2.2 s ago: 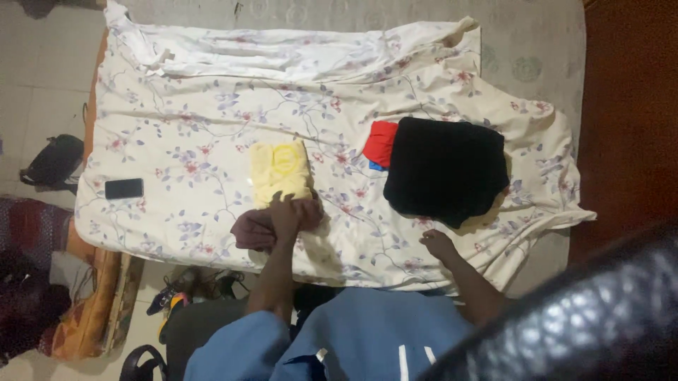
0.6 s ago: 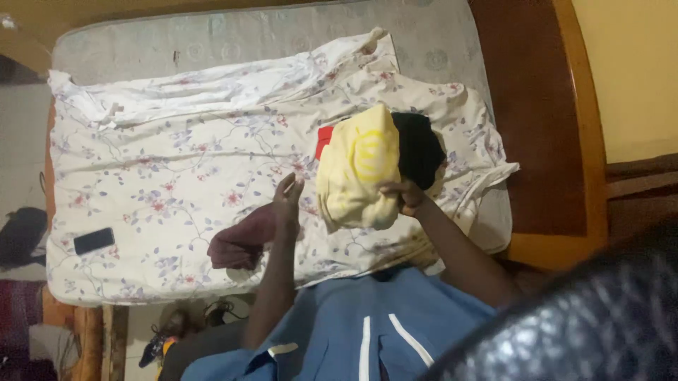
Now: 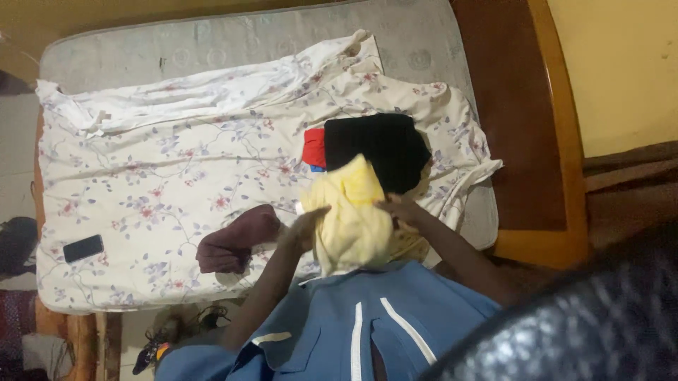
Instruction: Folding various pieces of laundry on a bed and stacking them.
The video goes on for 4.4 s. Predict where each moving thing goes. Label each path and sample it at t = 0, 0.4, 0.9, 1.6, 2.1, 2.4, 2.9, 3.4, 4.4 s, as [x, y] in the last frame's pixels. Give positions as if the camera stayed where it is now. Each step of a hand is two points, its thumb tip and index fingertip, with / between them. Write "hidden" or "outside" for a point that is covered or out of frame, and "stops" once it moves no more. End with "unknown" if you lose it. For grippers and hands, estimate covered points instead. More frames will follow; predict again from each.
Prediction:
yellow folded garment: [347, 217] [353, 231] [334, 111] [340, 145] [342, 148] [343, 141] [338, 134] [366, 99] [353, 121]
maroon folded garment: [237, 239] [237, 239] [237, 239] [237, 239] [237, 239] [237, 239] [237, 239] [237, 239] [224, 218]
left hand: [330, 209]/[340, 213] [325, 238]/[302, 220] [324, 162]/[315, 113] [306, 114]/[311, 110] [313, 125]/[302, 109] [318, 137]/[320, 126] [308, 134]/[310, 122] [264, 169]/[274, 162] [248, 224]/[244, 220]
right hand: [378, 199]/[376, 203] [376, 224]/[375, 201] [366, 157]/[365, 99] [364, 133]/[358, 120] [370, 134]/[361, 128] [368, 120]/[357, 119] [367, 128]/[349, 125] [391, 106]/[370, 108] [403, 157]/[405, 158]

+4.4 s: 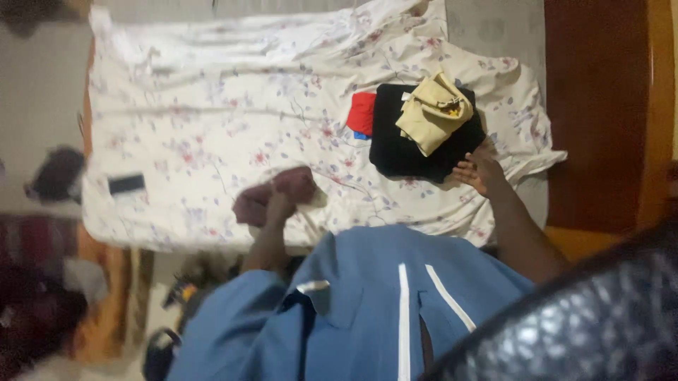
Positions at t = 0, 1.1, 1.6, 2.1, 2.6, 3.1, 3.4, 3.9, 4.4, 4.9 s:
maroon folded garment: [272, 197] [377, 116] [404, 164] [394, 178] [389, 192] [397, 206] [387, 202] [389, 194] [414, 119] [416, 92]
left hand: [293, 205]/[289, 201] [327, 139]/[338, 145] [351, 167]/[341, 152] [374, 179]/[329, 143] [366, 204]/[364, 176] [370, 198]/[349, 175] [351, 183]/[344, 178] [372, 198]/[366, 186] [375, 144]/[359, 133] [372, 167]/[367, 163]
right hand: [468, 154]/[467, 155] [406, 148]/[402, 150] [427, 139]/[419, 135] [433, 143]/[423, 130] [412, 199]/[410, 176] [418, 188]/[422, 160] [407, 201]/[401, 173] [410, 200]/[407, 180] [436, 130]/[433, 117] [442, 91]/[419, 96]

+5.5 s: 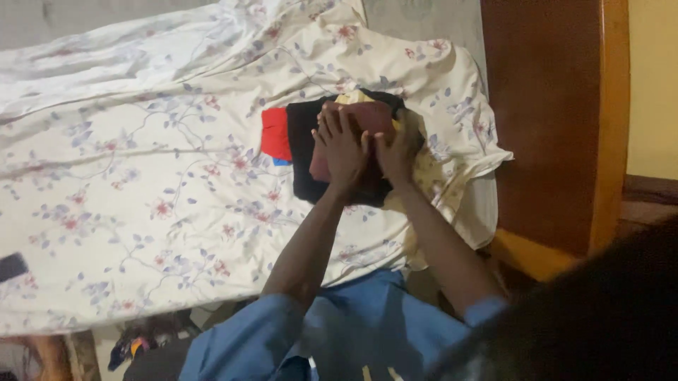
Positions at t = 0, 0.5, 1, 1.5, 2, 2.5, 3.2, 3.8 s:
yellow folded garment: [356, 98] [356, 98] [356, 98] [356, 98] [356, 98] [356, 98] [356, 98] [350, 155]
maroon folded garment: [355, 138] [351, 144] [349, 140] [349, 140] [349, 140] [351, 139] [358, 152] [342, 201]
large black folded garment: [309, 159] [309, 159] [309, 159] [309, 159] [309, 159] [356, 192] [371, 196] [297, 178]
left hand: [367, 132]/[338, 109] [361, 137]/[340, 113] [316, 143]/[285, 140] [306, 173]/[305, 175] [303, 182]/[309, 178] [315, 150]/[297, 138] [335, 168]/[308, 148] [314, 221]/[304, 196]
right hand: [379, 135]/[405, 113] [363, 135]/[378, 113] [358, 144]/[388, 111] [341, 168]/[356, 118] [343, 168]/[356, 122] [347, 164]/[358, 118] [380, 139]/[395, 120] [386, 198]/[386, 196]

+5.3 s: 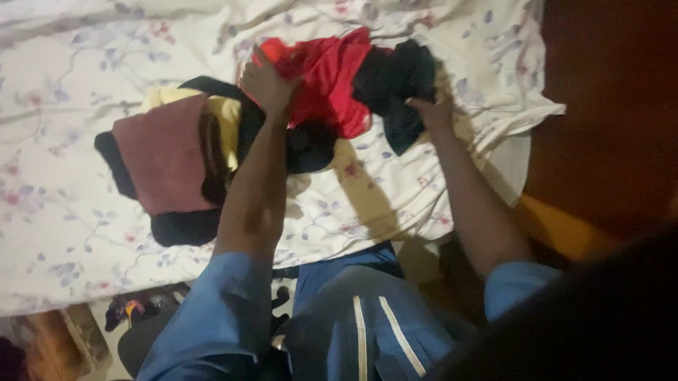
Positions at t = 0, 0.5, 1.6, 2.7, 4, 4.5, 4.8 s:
bundle of red and black clothes: [344, 87] [270, 169] [115, 217] [203, 221] [206, 155] stops
white floral bedsheet: [212, 69] [212, 69] [212, 69] [212, 69] [279, 95] [354, 121] [355, 111]
left hand: [303, 81]/[255, 49] [225, 163]/[213, 132] [173, 174]/[136, 169] [175, 218]/[163, 228] [223, 187]/[196, 173] [359, 0]/outside [356, 22]/outside
right hand: [409, 100]/[424, 85] [360, 177]/[354, 148] [179, 196]/[169, 165] [282, 179]/[289, 159] [465, 193]/[476, 183] [426, 15]/outside [432, 35]/[432, 17]

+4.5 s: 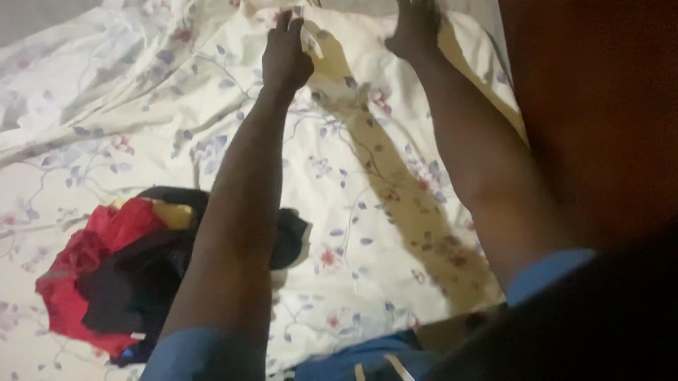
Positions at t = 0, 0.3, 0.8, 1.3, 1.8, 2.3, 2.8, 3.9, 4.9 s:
bundle of red and black clothes: [111, 280] [111, 280] [111, 280] [111, 280] [111, 280] [111, 280] [111, 280] [152, 327] [182, 264]
white floral bedsheet: [318, 180] [317, 170] [300, 168] [295, 161] [281, 143] [219, 134] stops
left hand: [297, 56]/[302, 25] [304, 76]/[310, 33] [258, 20]/outside [221, 10]/outside [184, 8]/outside [289, 198]/[272, 175] [186, 275]/[172, 265] [145, 337]/[112, 344] [156, 295]/[117, 291]
right hand: [381, 54]/[393, 16] [386, 77]/[387, 56] [426, 29]/[452, 2] [381, 51]/[402, 13] outside [324, 204]/[321, 179] [274, 227]/[278, 211] [198, 353]/[195, 323] [202, 267]/[230, 238]

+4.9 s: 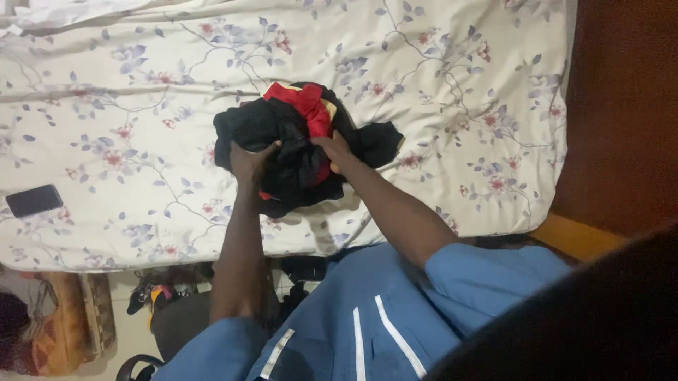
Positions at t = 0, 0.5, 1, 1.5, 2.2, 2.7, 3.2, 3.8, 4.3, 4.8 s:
maroon folded garment: [309, 119] [309, 119] [309, 119] [309, 119] [309, 119] [309, 119] [331, 101] [536, 64] [617, 91] [526, 69]
bundle of red and black clothes: [284, 140] [294, 145] [376, 146] [485, 114] [500, 95] [515, 91] stops
left hand: [278, 145]/[234, 138] [294, 162]/[268, 142] [419, 136]/[410, 108] [512, 115]/[518, 81] [498, 115]/[507, 89] [285, 122]/[275, 116] [324, 110]/[304, 108] [514, 78]/[506, 64] [580, 105]/[568, 95] [478, 96]/[473, 75]
right hand: [311, 140]/[329, 130] [322, 157]/[322, 149] [428, 145]/[419, 136] [531, 104]/[558, 79] [516, 110]/[528, 81] [381, 132]/[381, 121] [344, 117]/[359, 107] [537, 102]/[537, 75] [621, 130]/[623, 100] [528, 117]/[540, 107]

